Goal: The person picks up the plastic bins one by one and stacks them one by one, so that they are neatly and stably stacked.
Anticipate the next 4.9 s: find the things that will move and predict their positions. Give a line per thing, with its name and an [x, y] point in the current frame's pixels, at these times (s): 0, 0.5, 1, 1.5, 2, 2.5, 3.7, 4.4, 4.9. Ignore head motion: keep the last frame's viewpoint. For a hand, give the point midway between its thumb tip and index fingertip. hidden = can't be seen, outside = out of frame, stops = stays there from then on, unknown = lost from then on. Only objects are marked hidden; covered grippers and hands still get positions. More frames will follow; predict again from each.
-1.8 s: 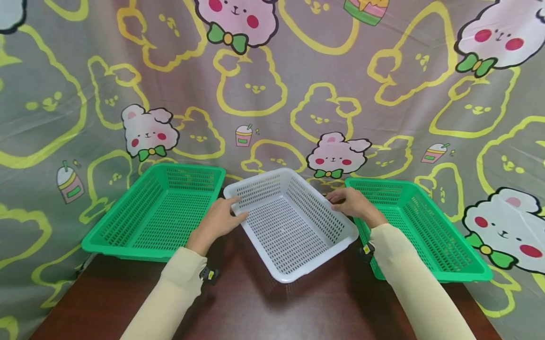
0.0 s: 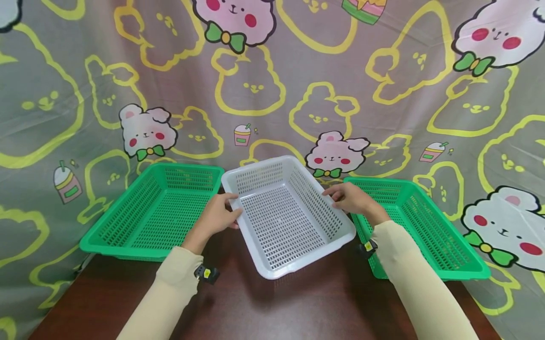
white plastic basket: [284, 219] [284, 220] [284, 222] [284, 223] [284, 225] [284, 230] [284, 238] [286, 243] [286, 245]
left hand: [239, 203] [239, 203] [237, 203] [235, 201] [237, 202] [239, 205] [241, 210] [244, 214] [244, 215]
right hand: [327, 200] [328, 203] [327, 207] [327, 211] [329, 217] [330, 228] [331, 242] [333, 248] [334, 250]

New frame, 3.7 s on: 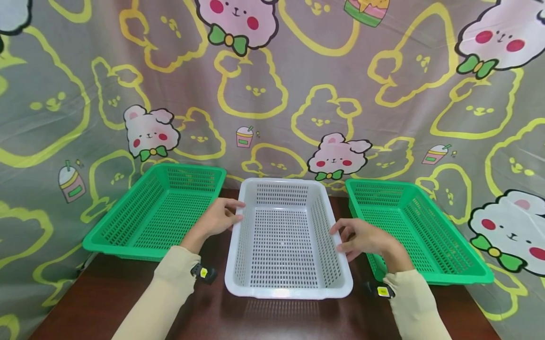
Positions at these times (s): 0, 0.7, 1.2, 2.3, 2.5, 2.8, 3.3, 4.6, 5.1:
left hand: [243, 211] [245, 215] [246, 216] [246, 216] [245, 215] [235, 210] [209, 206] [127, 197] unknown
right hand: [332, 244] [335, 250] [335, 252] [334, 252] [335, 249] [335, 231] [304, 208] [215, 211] [202, 221]

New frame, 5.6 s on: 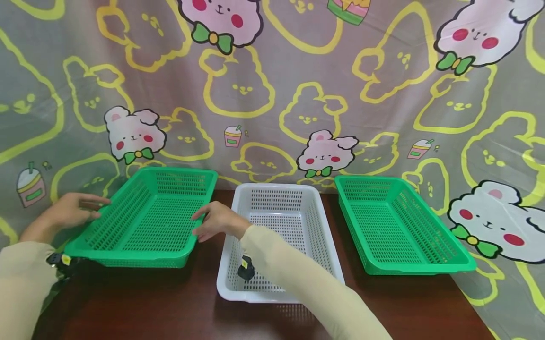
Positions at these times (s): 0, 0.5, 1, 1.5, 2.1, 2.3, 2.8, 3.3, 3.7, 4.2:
green plastic basket: [151, 216] [153, 211] [155, 207] [160, 201] [168, 190] [174, 188] [194, 184] [210, 184] [221, 183] [232, 185]
left hand: [99, 210] [100, 208] [101, 205] [107, 199] [111, 189] [116, 188] [137, 186] [155, 185] [167, 185] [178, 186]
right hand: [190, 228] [197, 224] [202, 219] [213, 209] [224, 196] [230, 194] [251, 191] [267, 192] [278, 192] [288, 194]

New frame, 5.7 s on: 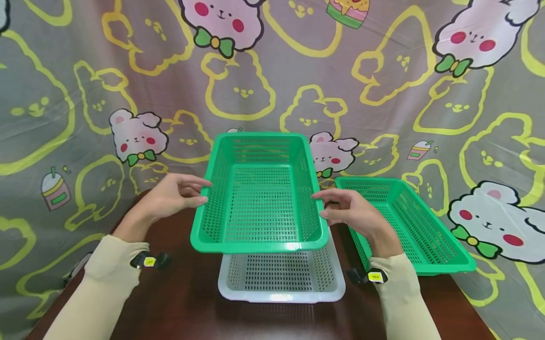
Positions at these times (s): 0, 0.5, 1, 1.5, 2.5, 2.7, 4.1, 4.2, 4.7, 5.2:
green plastic basket: [260, 194] [268, 197] [274, 200] [277, 206] [280, 216] [281, 218] [281, 232] [281, 233] [281, 236] [281, 239]
left hand: [207, 194] [216, 196] [221, 199] [226, 204] [231, 215] [232, 217] [234, 231] [234, 232] [235, 236] [235, 240]
right hand: [316, 205] [325, 210] [332, 215] [334, 220] [337, 228] [337, 230] [336, 243] [335, 244] [334, 246] [333, 248]

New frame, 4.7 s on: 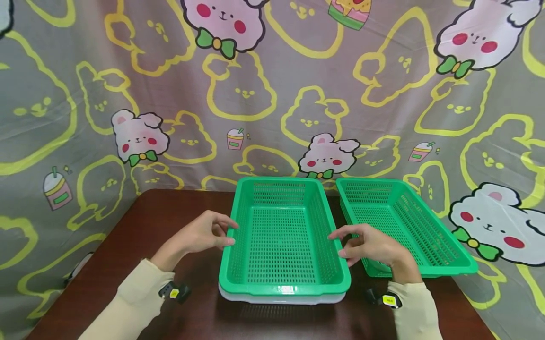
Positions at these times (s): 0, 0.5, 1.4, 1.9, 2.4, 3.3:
left hand: [235, 236] [235, 240] [235, 242] [234, 242] [235, 243] [271, 222]
right hand: [335, 247] [334, 249] [332, 251] [332, 252] [332, 252] [359, 228]

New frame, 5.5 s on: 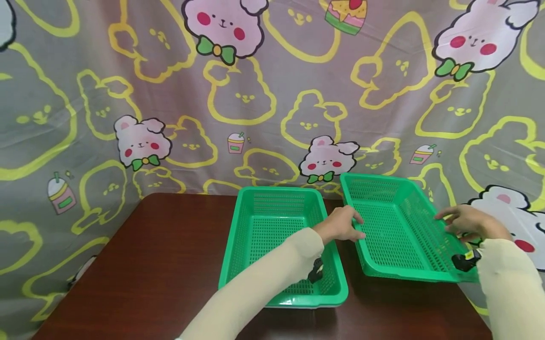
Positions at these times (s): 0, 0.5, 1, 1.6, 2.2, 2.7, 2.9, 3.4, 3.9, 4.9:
green plastic basket: [403, 228] [399, 217] [397, 209] [386, 199] [379, 192] [373, 192] [368, 191] [350, 193] [333, 196] [302, 208]
left hand: [366, 231] [358, 221] [350, 214] [337, 205] [329, 199] [321, 197] [315, 197] [297, 198] [279, 202] [248, 212]

